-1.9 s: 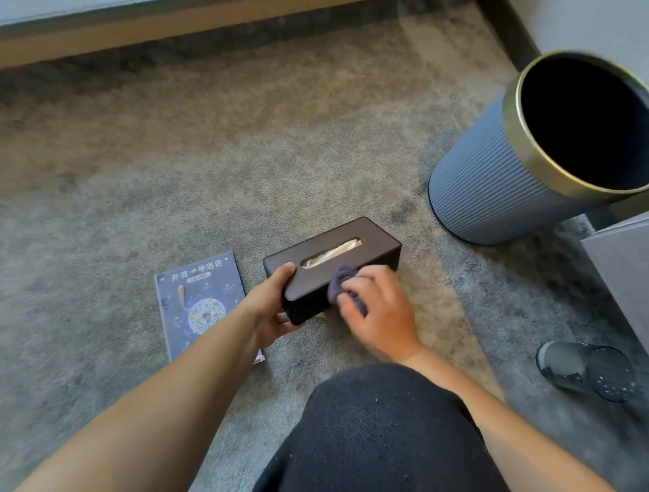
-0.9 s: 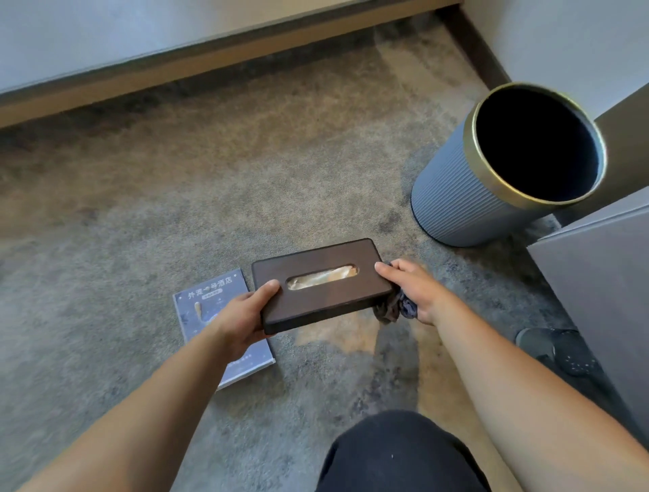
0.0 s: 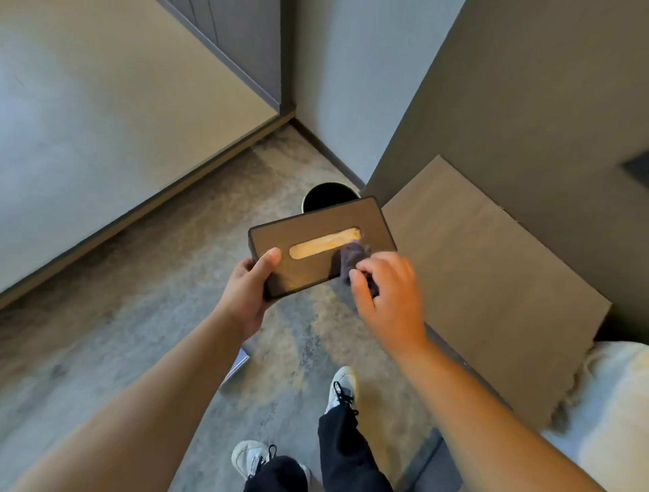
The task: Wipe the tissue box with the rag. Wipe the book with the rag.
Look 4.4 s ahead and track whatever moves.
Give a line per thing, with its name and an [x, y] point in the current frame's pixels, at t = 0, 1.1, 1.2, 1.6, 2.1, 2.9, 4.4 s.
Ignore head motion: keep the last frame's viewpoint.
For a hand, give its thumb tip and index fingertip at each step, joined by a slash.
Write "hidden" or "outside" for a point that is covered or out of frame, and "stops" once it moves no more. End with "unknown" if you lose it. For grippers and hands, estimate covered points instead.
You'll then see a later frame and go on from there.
dark brown tissue box: [322, 246] [479, 184] [483, 179] [477, 182] [479, 182] [473, 175] hidden
dark gray-blue rag: [354, 262] [503, 230] [503, 227] [495, 229] [498, 229] [422, 230] [196, 342]
blue book-like QR code sign: [237, 363] [237, 363] [237, 363] [237, 363] [237, 363] [237, 363] [214, 352]
left hand: [278, 252]/[279, 257] [441, 159]/[441, 171] [444, 156]/[444, 168] [443, 155]/[441, 166] [440, 155]/[438, 167] [328, 201]/[325, 207] [206, 368]/[207, 374]
right hand: [357, 269]/[358, 273] [496, 211]/[503, 204] [497, 208]/[505, 200] [499, 204]/[507, 207] [499, 204]/[504, 209] [413, 221]/[423, 220] [198, 345]/[198, 339]

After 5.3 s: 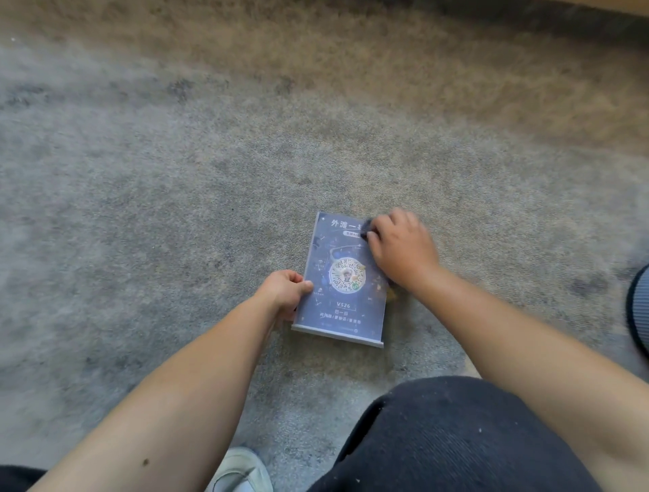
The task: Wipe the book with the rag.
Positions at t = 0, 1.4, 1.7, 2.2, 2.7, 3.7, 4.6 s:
dark gray-blue rag: [369, 228] [327, 253] [368, 242] [323, 274] [345, 273] [375, 314] [400, 326]
blue book-like QR code sign: [346, 277] [346, 279] [347, 278] [347, 275] [347, 277] [361, 279] [362, 281]
left hand: [310, 282]/[309, 287] [311, 282]/[308, 286] [310, 282]/[310, 288] [310, 284]/[311, 286] [309, 282]/[311, 287] [321, 287]/[324, 292] [328, 286]/[324, 291]
right hand: [371, 232]/[376, 230] [330, 260]/[338, 256] [369, 249]/[376, 247] [326, 300]/[330, 292] [346, 284]/[354, 279] [374, 326]/[377, 322] [398, 339]/[402, 331]

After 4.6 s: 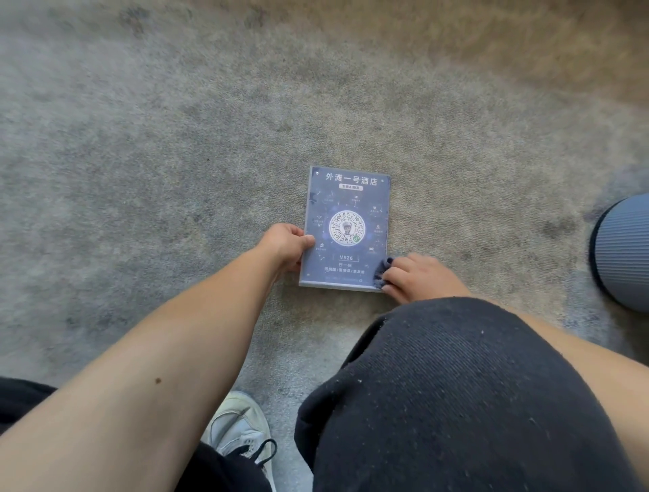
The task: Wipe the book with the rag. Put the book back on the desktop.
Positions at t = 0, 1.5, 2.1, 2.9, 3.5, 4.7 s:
dark gray-blue rag: [384, 272] [410, 233] [426, 330] hidden hidden hidden
blue book-like QR code sign: [347, 228] [347, 229] [367, 248] hidden hidden hidden
left hand: [312, 237]/[309, 241] [308, 235]/[311, 242] [317, 246]/[332, 257] unknown
right hand: [382, 283]/[386, 277] [409, 213]/[407, 209] [415, 306]/[402, 298] unknown

